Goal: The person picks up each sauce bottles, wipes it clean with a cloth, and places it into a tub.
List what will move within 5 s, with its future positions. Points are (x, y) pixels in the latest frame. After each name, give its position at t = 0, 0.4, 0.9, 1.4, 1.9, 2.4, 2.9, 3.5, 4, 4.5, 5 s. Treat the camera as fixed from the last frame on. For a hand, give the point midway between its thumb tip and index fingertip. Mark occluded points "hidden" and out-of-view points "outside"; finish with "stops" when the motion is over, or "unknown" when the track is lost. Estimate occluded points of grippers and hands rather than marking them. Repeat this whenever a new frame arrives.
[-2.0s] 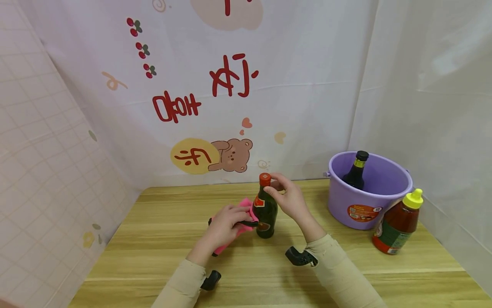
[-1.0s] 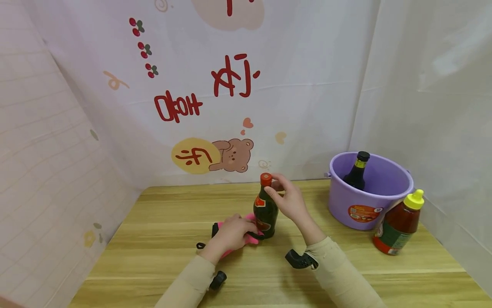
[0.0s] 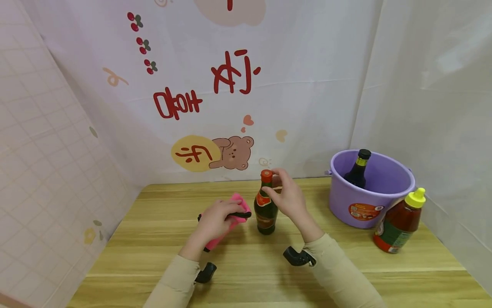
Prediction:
pink cloth with black trim: (230, 219) (231, 203) (241, 195) (244, 200) (241, 207) (239, 214) (238, 218) (239, 225) (240, 230) (235, 221) (237, 199)
left hand: (242, 217) (243, 200) (258, 192) (258, 196) (255, 206) (252, 212) (251, 217) (254, 228) (257, 235) (247, 222) (251, 196)

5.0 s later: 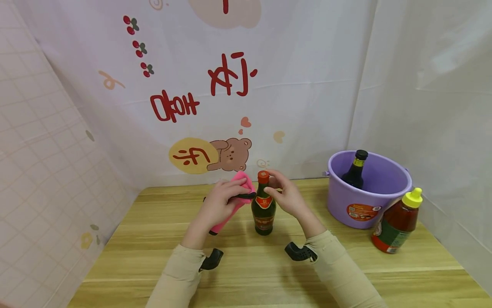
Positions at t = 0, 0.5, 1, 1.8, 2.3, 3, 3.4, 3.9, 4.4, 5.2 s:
pink cloth with black trim: (234, 201) (241, 199) (241, 203) (238, 213) (237, 219) (237, 227) (237, 230) (238, 232) (234, 230) (224, 219)
left hand: (249, 198) (256, 195) (254, 200) (250, 211) (249, 218) (252, 229) (254, 233) (253, 235) (248, 231) (235, 216)

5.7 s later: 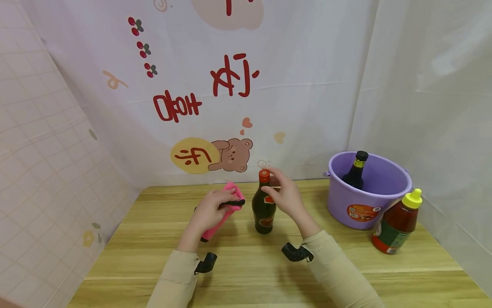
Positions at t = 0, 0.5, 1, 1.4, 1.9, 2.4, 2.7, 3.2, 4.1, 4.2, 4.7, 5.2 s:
pink cloth with black trim: (224, 209) (236, 194) (241, 199) (242, 203) (240, 210) (238, 216) (237, 220) (238, 226) (238, 231) (236, 229) (232, 199) (241, 197)
left hand: (238, 205) (251, 191) (255, 196) (255, 201) (253, 209) (251, 215) (251, 220) (253, 227) (252, 233) (250, 231) (246, 196) (257, 194)

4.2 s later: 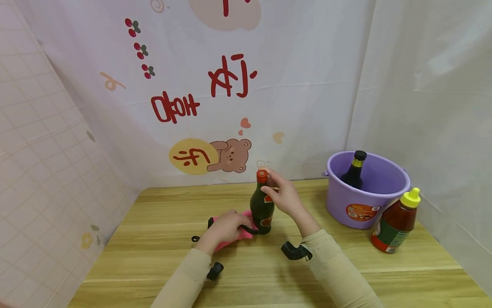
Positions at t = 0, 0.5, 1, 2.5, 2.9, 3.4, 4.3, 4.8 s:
pink cloth with black trim: (234, 230) (231, 200) (240, 198) (236, 218) (236, 223) (237, 229) (237, 233) (233, 234)
left hand: (249, 231) (245, 197) (255, 194) (249, 217) (250, 224) (253, 231) (255, 236) (248, 232)

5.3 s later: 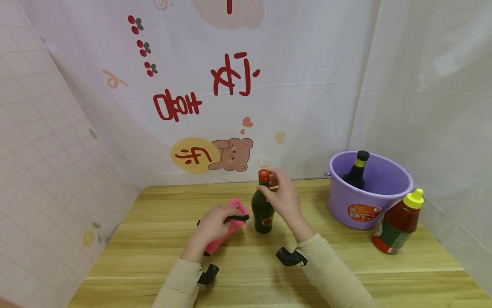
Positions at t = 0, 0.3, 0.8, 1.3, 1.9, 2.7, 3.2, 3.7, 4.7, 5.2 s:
pink cloth with black trim: (228, 224) (228, 218) (237, 197) (243, 197) (240, 209) (238, 218) (239, 225) (239, 230) (234, 198) (242, 197)
left hand: (241, 221) (242, 215) (252, 195) (258, 194) (254, 208) (250, 218) (253, 227) (256, 234) (250, 195) (257, 193)

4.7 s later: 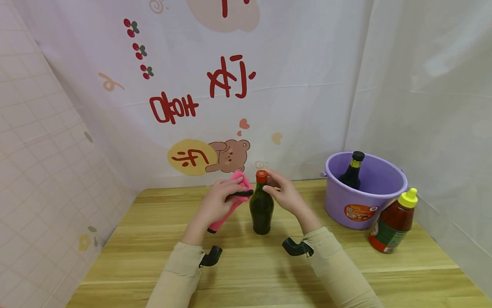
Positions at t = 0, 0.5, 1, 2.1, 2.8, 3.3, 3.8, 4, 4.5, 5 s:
pink cloth with black trim: (231, 199) (239, 198) (240, 203) (236, 216) (235, 225) (236, 230) (237, 233) (237, 233) (230, 234) (227, 231)
left hand: (246, 196) (254, 194) (252, 200) (248, 214) (248, 224) (252, 232) (253, 235) (253, 236) (244, 232) (241, 229)

